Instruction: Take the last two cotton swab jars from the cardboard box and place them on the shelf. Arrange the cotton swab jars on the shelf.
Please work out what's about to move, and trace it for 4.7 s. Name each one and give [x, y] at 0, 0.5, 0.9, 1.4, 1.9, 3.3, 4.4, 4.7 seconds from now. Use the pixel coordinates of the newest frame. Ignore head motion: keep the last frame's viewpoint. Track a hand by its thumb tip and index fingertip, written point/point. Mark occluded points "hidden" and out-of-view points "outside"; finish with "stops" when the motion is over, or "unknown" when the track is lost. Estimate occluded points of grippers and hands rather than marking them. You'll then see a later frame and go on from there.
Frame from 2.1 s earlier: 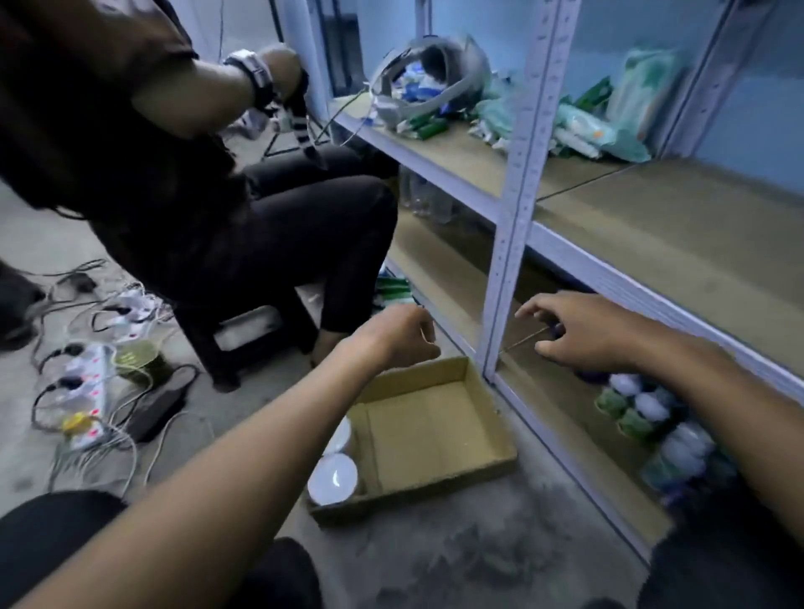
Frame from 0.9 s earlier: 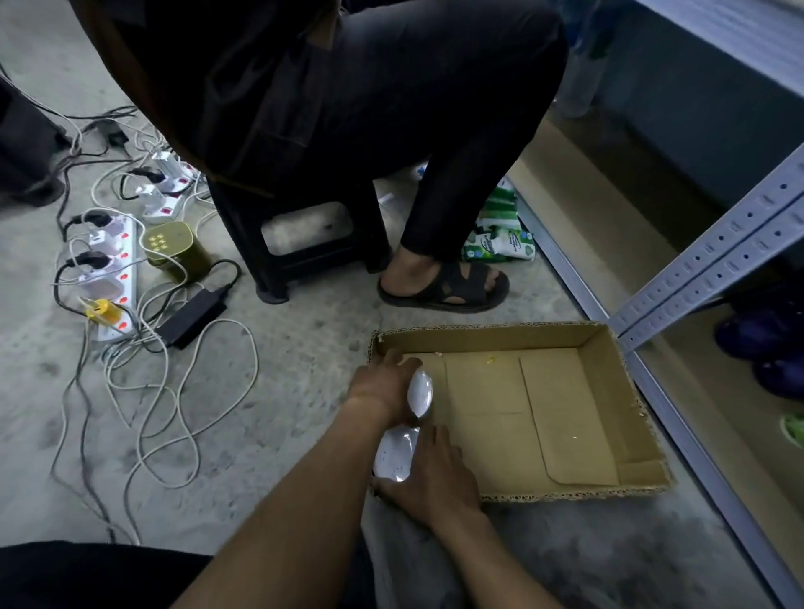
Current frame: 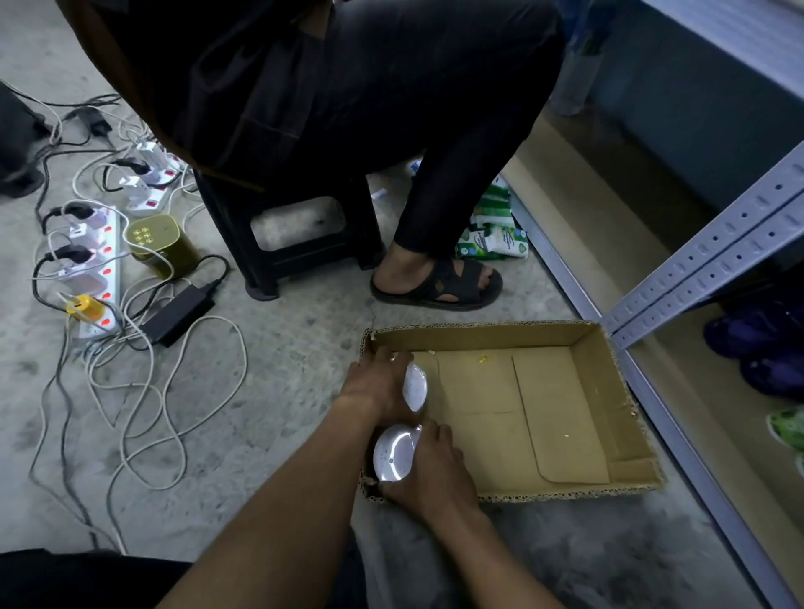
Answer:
white cotton swab jar: [408, 388] [417, 382] [482, 377] outside hidden hidden outside outside
white cotton swab jar: [397, 453] [449, 450] [626, 460] hidden hidden hidden hidden hidden
left hand: [423, 417]/[409, 356] [431, 425]/[419, 345] [512, 432]/[493, 320] unknown
right hand: [375, 475]/[414, 428] [426, 474]/[465, 415] [576, 486]/[603, 380] unknown

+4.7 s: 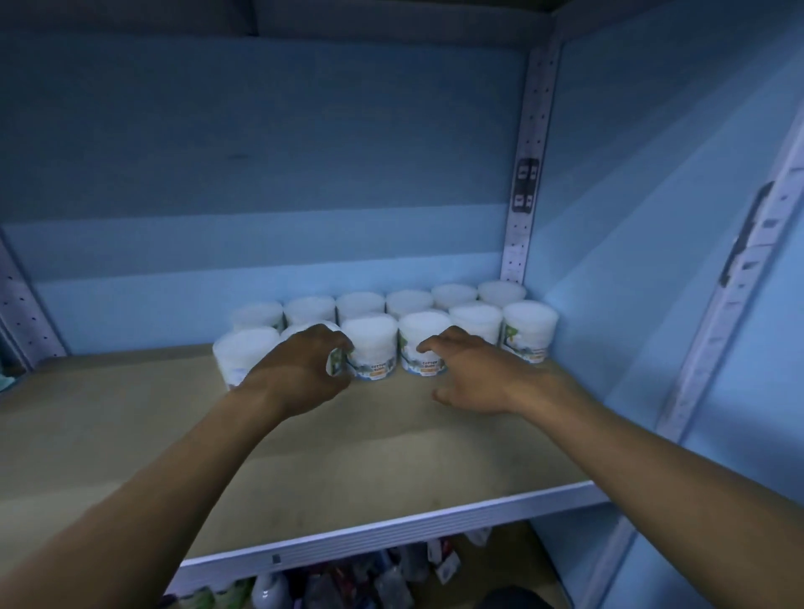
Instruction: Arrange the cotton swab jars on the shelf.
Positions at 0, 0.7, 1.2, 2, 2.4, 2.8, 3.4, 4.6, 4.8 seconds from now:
white cotton swab jar: [476, 323] [476, 323] [476, 334] [476, 339] [485, 353] [504, 381] [527, 409] [542, 428] [541, 426]
white cotton swab jar: [528, 330] [528, 330] [522, 331] [525, 336] [543, 350] [572, 379] [606, 411] [617, 421] [620, 420]
left hand: [351, 370]/[351, 352] [482, 364]/[478, 324] [496, 341]/[488, 296] [494, 340]/[491, 303] [509, 358]/[501, 309] [538, 395]/[508, 344] [565, 427]/[526, 376] [575, 448]/[539, 375] [569, 446]/[537, 372]
right hand: [435, 391]/[420, 342] [528, 366]/[518, 327] [521, 351]/[513, 297] [535, 351]/[506, 307] [554, 367]/[520, 316] [584, 399]/[540, 338] [621, 430]/[564, 362] [646, 442]/[576, 368] [646, 442]/[577, 369]

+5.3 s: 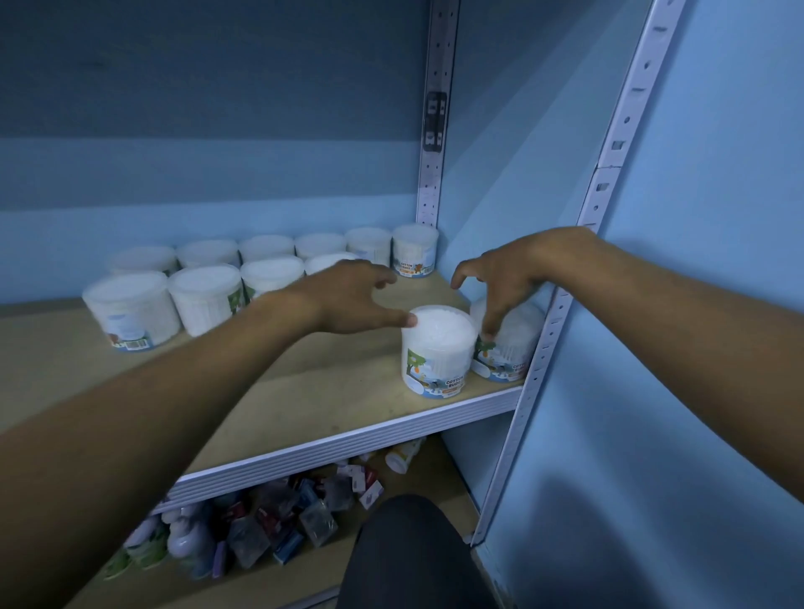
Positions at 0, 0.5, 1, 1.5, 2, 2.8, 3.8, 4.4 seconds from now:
white cotton swab jar: [273, 278] [273, 278] [279, 288] [280, 292] [282, 297] [273, 346] [284, 374] [284, 377]
white cotton swab jar: [329, 264] [329, 264] [330, 281] [330, 285] [334, 291] [341, 338] [359, 368] [360, 368]
left hand: [416, 318]/[395, 275] [268, 293]/[265, 252] [277, 291]/[268, 247] [296, 288]/[281, 250] [295, 291]/[288, 259] [286, 352]/[280, 290] [299, 386]/[292, 313] [296, 389]/[290, 313]
right hand: [485, 341]/[454, 283] [398, 290]/[385, 261] [341, 285]/[336, 247] [315, 291]/[313, 252] [319, 293]/[311, 254] [323, 348]/[306, 299] [345, 384]/[318, 328] [342, 384]/[315, 328]

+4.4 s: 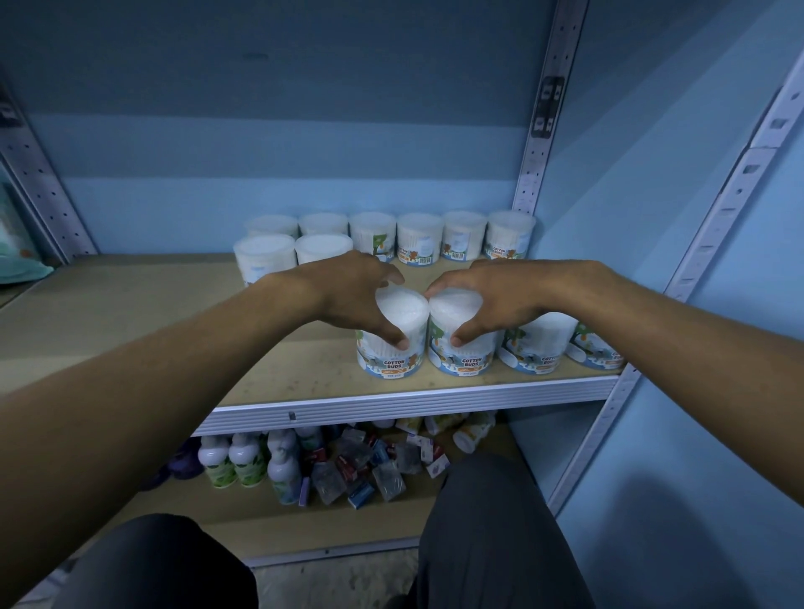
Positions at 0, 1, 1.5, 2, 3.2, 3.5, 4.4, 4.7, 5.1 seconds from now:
white cotton swab jar: [264, 259] [267, 263] [269, 265] [272, 270] [261, 284] [257, 290] [239, 332] [237, 342] [239, 342]
white cotton swab jar: [323, 250] [323, 250] [311, 256] [315, 260] [315, 276] [315, 283] [309, 328] [311, 338] [314, 339]
left hand: [408, 341]/[402, 278] [316, 277]/[307, 246] [268, 274]/[262, 243] [282, 271]/[277, 232] [274, 285]/[267, 241] [262, 289]/[265, 242] [247, 331]/[252, 279] [244, 344]/[250, 287] [248, 343]/[252, 286]
right hand: [448, 343]/[423, 292] [383, 287]/[376, 257] [332, 267]/[323, 230] [313, 268]/[307, 230] [286, 277]/[301, 245] [302, 286]/[296, 248] [269, 331]/[299, 293] [268, 341]/[300, 302] [268, 343]/[300, 305]

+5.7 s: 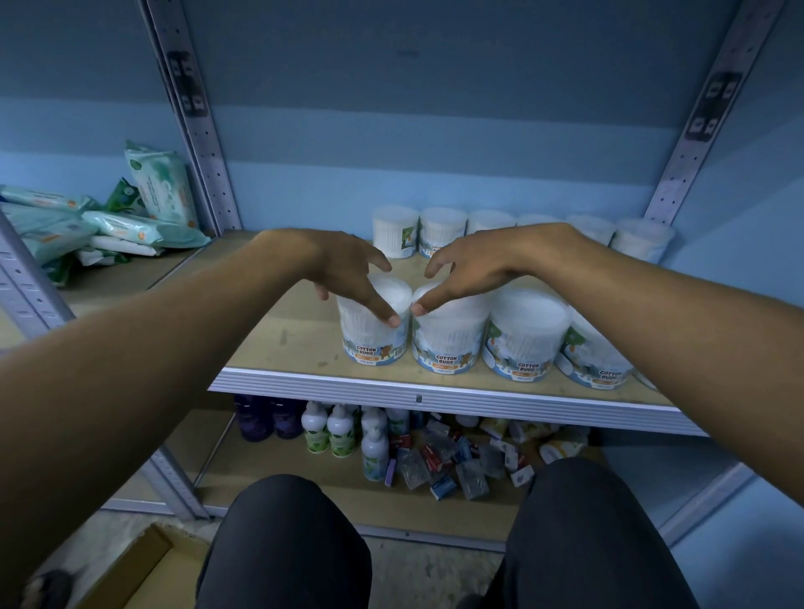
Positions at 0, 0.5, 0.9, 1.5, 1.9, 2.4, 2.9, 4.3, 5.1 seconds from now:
white cotton swab jar: [394, 231] [394, 231] [394, 231] [397, 234] [395, 239] [391, 257] [387, 264] [383, 272] [382, 269]
white cotton swab jar: [442, 230] [442, 230] [442, 230] [439, 235] [440, 238] [441, 253] [441, 264] [446, 270] [446, 270]
left hand: [400, 317]/[391, 268] [390, 246]/[391, 230] [400, 242]/[395, 208] [416, 232]/[403, 222] [411, 239]/[407, 218] [410, 252]/[413, 224] [403, 254]/[396, 229] [402, 261]/[402, 245] [400, 281]/[405, 252]
right hand: [411, 310]/[433, 284] [440, 261]/[439, 236] [437, 243]/[437, 213] [425, 234]/[425, 204] [427, 238]/[422, 209] [426, 251]/[417, 224] [426, 262]/[420, 230] [427, 271]/[424, 246] [435, 286]/[426, 250]

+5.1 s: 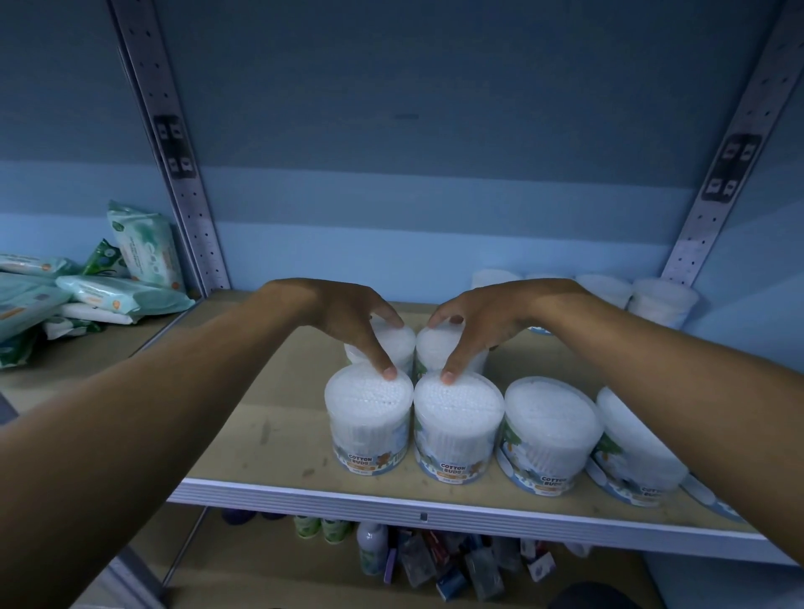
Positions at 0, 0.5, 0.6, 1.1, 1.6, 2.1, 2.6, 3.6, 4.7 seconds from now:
white cotton swab jar: [496, 279] [496, 279] [496, 279] [496, 279] [496, 279] [504, 298] [506, 302] [522, 345] [531, 353]
white cotton swab jar: [548, 278] [548, 278] [548, 278] [548, 278] [548, 278] [548, 304] [553, 309] [590, 354] [600, 361]
left hand: [400, 373]/[405, 327] [401, 374]/[407, 327] [403, 370]/[408, 326] [459, 321]/[451, 297] [513, 311]/[505, 274] [520, 301]/[507, 281] [517, 299]/[512, 282] [556, 337]/[541, 293] [550, 361]/[539, 321]
right hand: [440, 377]/[428, 324] [440, 376]/[429, 324] [440, 373]/[430, 323] [519, 340]/[508, 315] [550, 321]/[543, 287] [527, 306]/[534, 272] [543, 311]/[532, 275] [559, 341]/[550, 307] [581, 363]/[559, 323]

